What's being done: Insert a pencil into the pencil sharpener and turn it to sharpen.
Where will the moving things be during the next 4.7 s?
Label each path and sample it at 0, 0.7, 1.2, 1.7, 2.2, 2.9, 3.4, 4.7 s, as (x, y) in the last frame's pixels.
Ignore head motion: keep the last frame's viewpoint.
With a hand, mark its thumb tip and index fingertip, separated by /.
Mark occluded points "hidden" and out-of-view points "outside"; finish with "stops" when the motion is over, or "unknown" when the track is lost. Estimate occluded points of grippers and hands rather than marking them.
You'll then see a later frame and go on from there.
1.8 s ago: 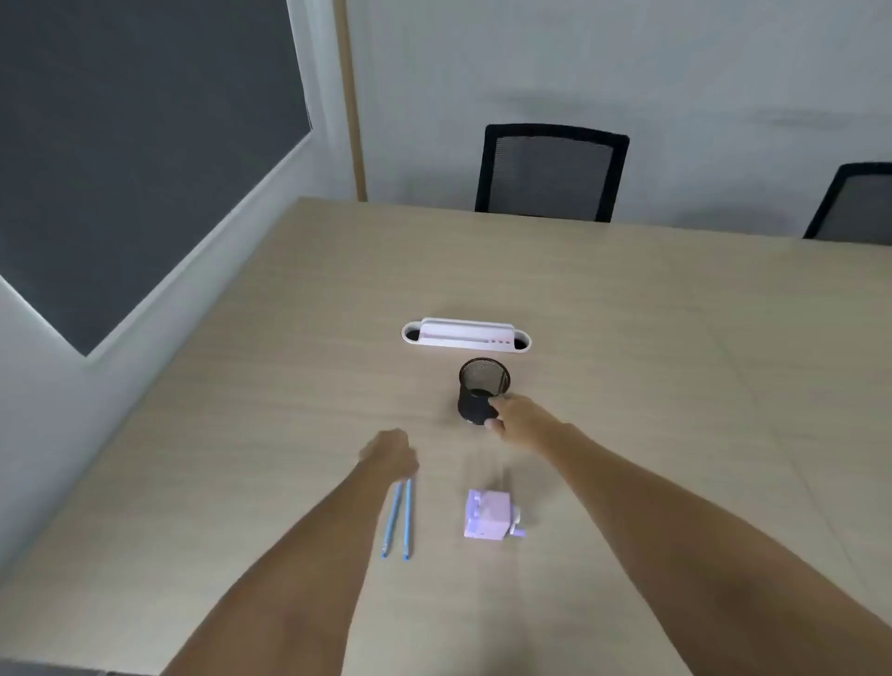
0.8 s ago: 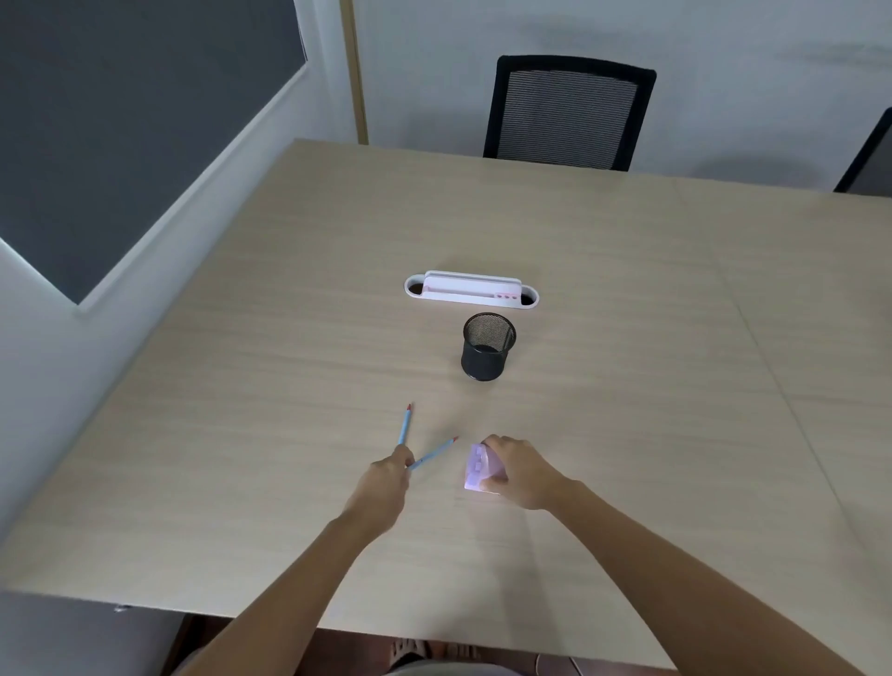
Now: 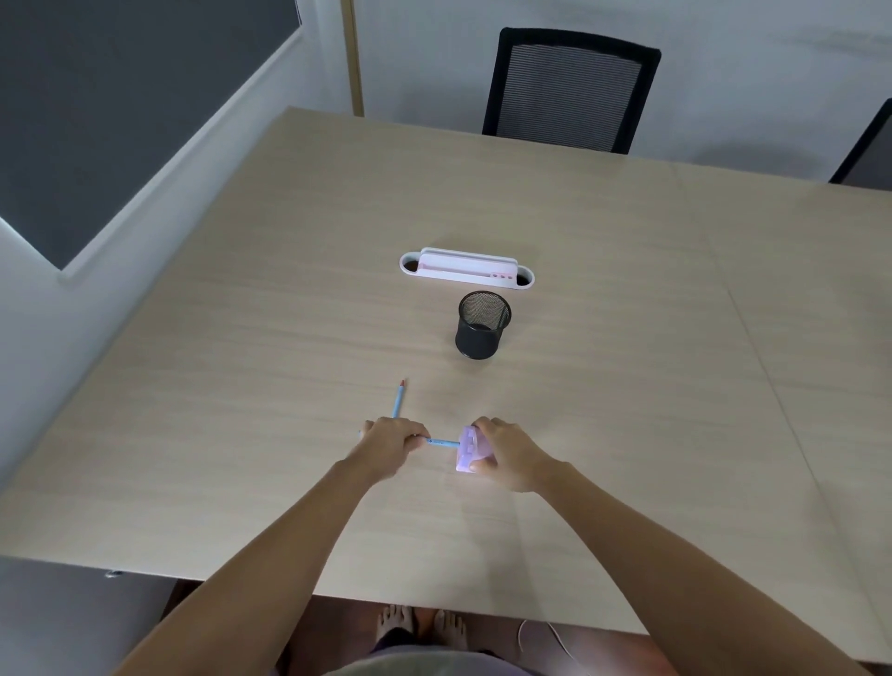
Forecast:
blue pencil: (415, 440) (427, 424) (418, 440) stops
left hand: (418, 431)/(426, 440) (472, 459)/(490, 391) (482, 454)/(481, 435) (473, 493)/(480, 458) (473, 497)/(482, 456) (469, 489)/(480, 453) (480, 482)/(484, 454) (478, 486)/(487, 456)
right hand: (474, 463)/(475, 439) (523, 462)/(521, 434) (514, 472)/(513, 485) (529, 455)/(527, 469) (515, 486)/(510, 496) (519, 475)/(518, 490) (512, 471)/(513, 476) (519, 454)/(510, 460)

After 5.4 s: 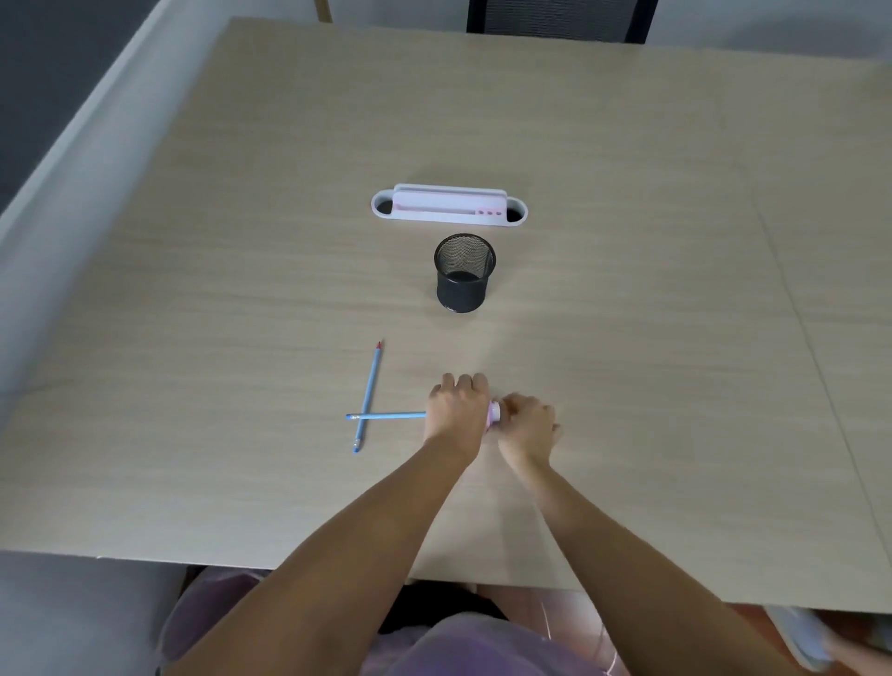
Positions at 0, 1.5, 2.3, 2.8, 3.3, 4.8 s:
left hand: (472, 449)/(471, 419) (458, 423)/(468, 397) (463, 434)/(468, 410) (465, 447)/(471, 417) (477, 430)/(471, 408) (460, 458)/(470, 421)
right hand: (503, 413)/(496, 425) (514, 447)/(510, 463) (513, 425)/(514, 458) (506, 418)/(501, 430) (503, 370)/(508, 396) (507, 423)/(501, 436)

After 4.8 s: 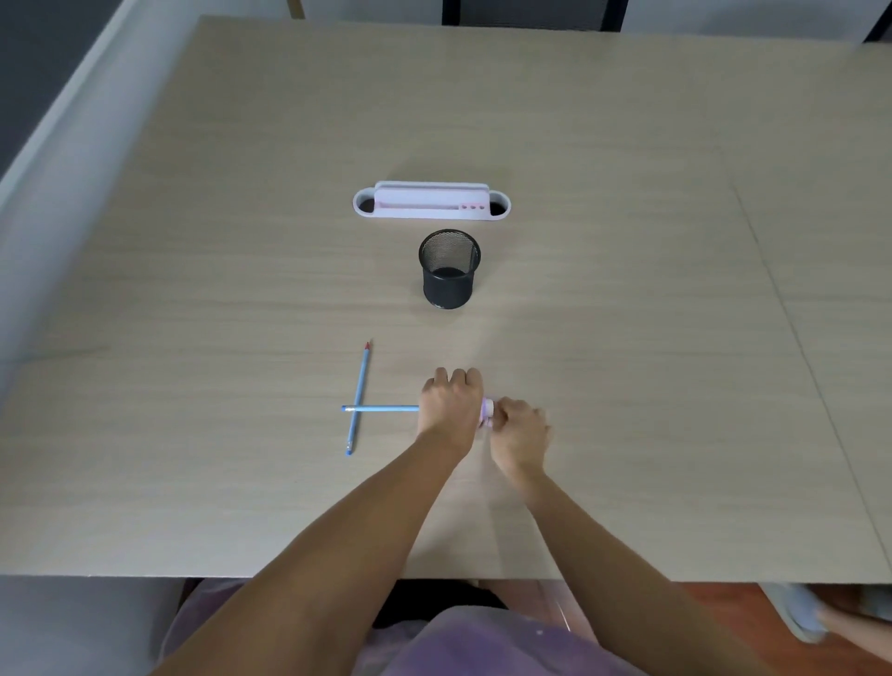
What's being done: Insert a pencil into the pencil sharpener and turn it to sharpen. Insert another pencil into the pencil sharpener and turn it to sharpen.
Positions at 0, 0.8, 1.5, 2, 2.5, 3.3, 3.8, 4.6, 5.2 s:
blue pencil: (394, 408) (395, 410) (395, 411) (395, 411) (395, 410) (396, 406) (391, 414) (303, 388) (308, 401)
left hand: (454, 453)/(462, 415) (463, 455)/(464, 412) (459, 453)/(463, 411) (459, 447)/(464, 412) (464, 440)/(464, 412) (435, 418)/(445, 360) (429, 411)/(414, 425) (302, 392)/(317, 393) (369, 385)/(342, 382)
right hand: (499, 416)/(493, 428) (502, 418)/(506, 449) (506, 429)/(509, 452) (500, 406)/(500, 424) (492, 363)/(499, 388) (474, 436)/(478, 379) (464, 422)/(461, 388) stops

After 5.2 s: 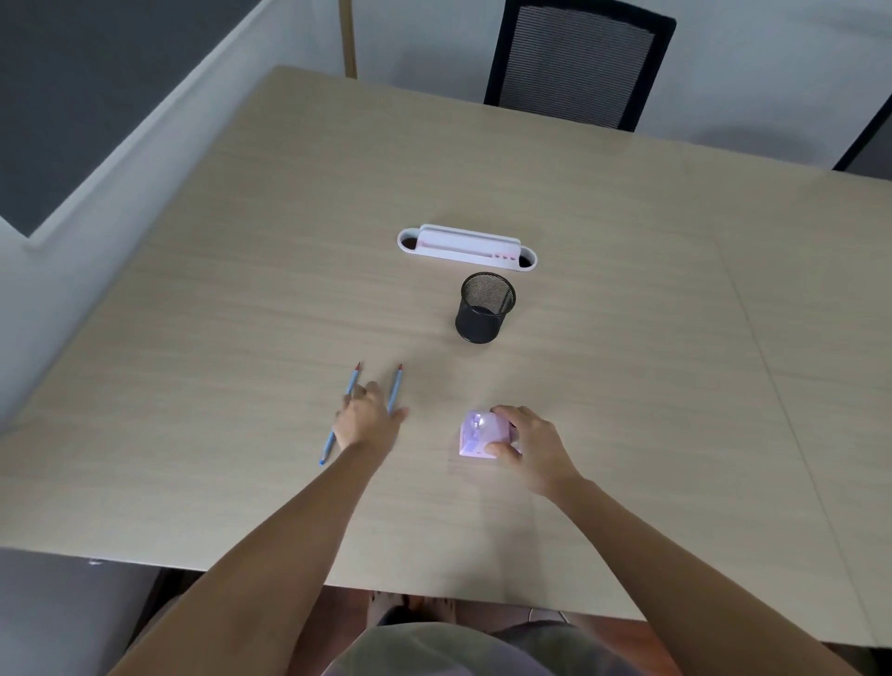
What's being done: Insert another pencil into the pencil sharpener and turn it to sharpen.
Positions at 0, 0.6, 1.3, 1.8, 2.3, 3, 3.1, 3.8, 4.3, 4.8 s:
blue pencil: (389, 410) (400, 445) (426, 428) (428, 428) (432, 414) (429, 431) stops
left hand: (401, 405)/(376, 399) (393, 447)/(405, 445) (439, 418)/(442, 431) (437, 420)/(441, 436) (487, 455)/(496, 413) (481, 445)/(485, 418) (481, 448)/(487, 416) (488, 451)/(489, 412) stops
right hand: (491, 445)/(491, 415) (492, 444)/(491, 414) (490, 444)/(491, 415) (490, 445)/(492, 414) (522, 478)/(520, 467) (530, 452)/(531, 463) (530, 422)/(533, 432) (530, 418)/(537, 442) (532, 456)/(519, 477) (516, 414)/(519, 433)

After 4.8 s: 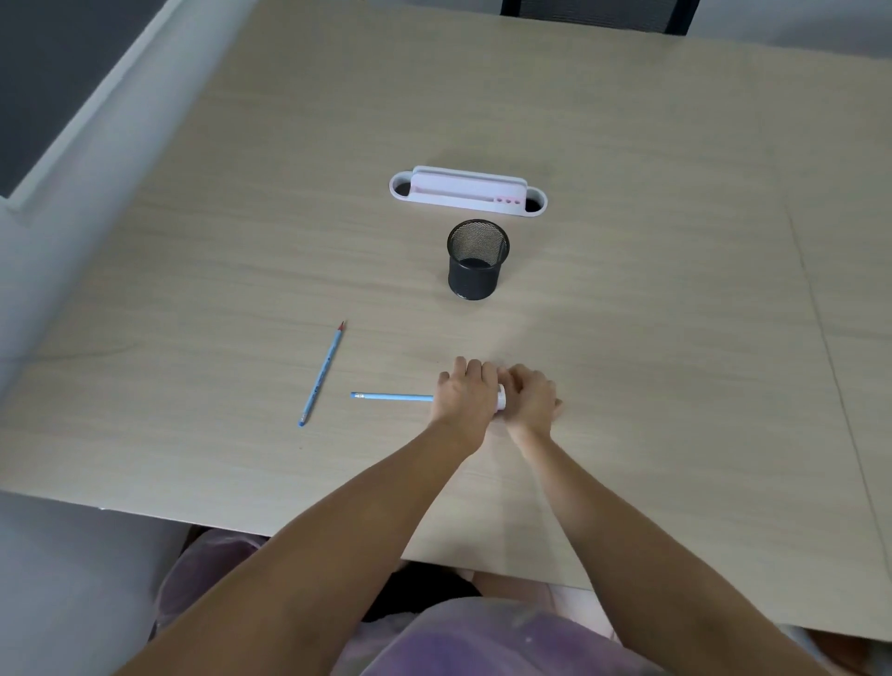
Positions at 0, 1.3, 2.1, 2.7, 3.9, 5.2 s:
right hand: (506, 377)/(507, 398) (509, 362)/(512, 387) (502, 368)/(505, 383) (513, 364)/(522, 393) (516, 423)/(509, 446) (510, 381)/(508, 397)

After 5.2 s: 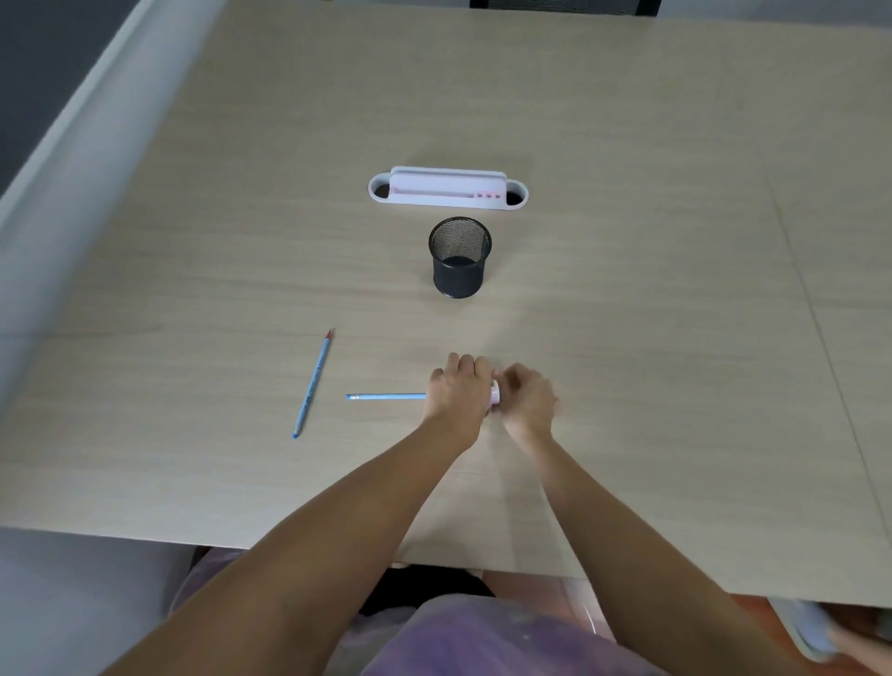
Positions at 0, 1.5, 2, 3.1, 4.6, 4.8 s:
right hand: (501, 377)/(501, 393) (499, 360)/(496, 362) (515, 393)/(506, 424) (508, 393)/(505, 406) (513, 411)/(505, 440) (519, 372)/(507, 401)

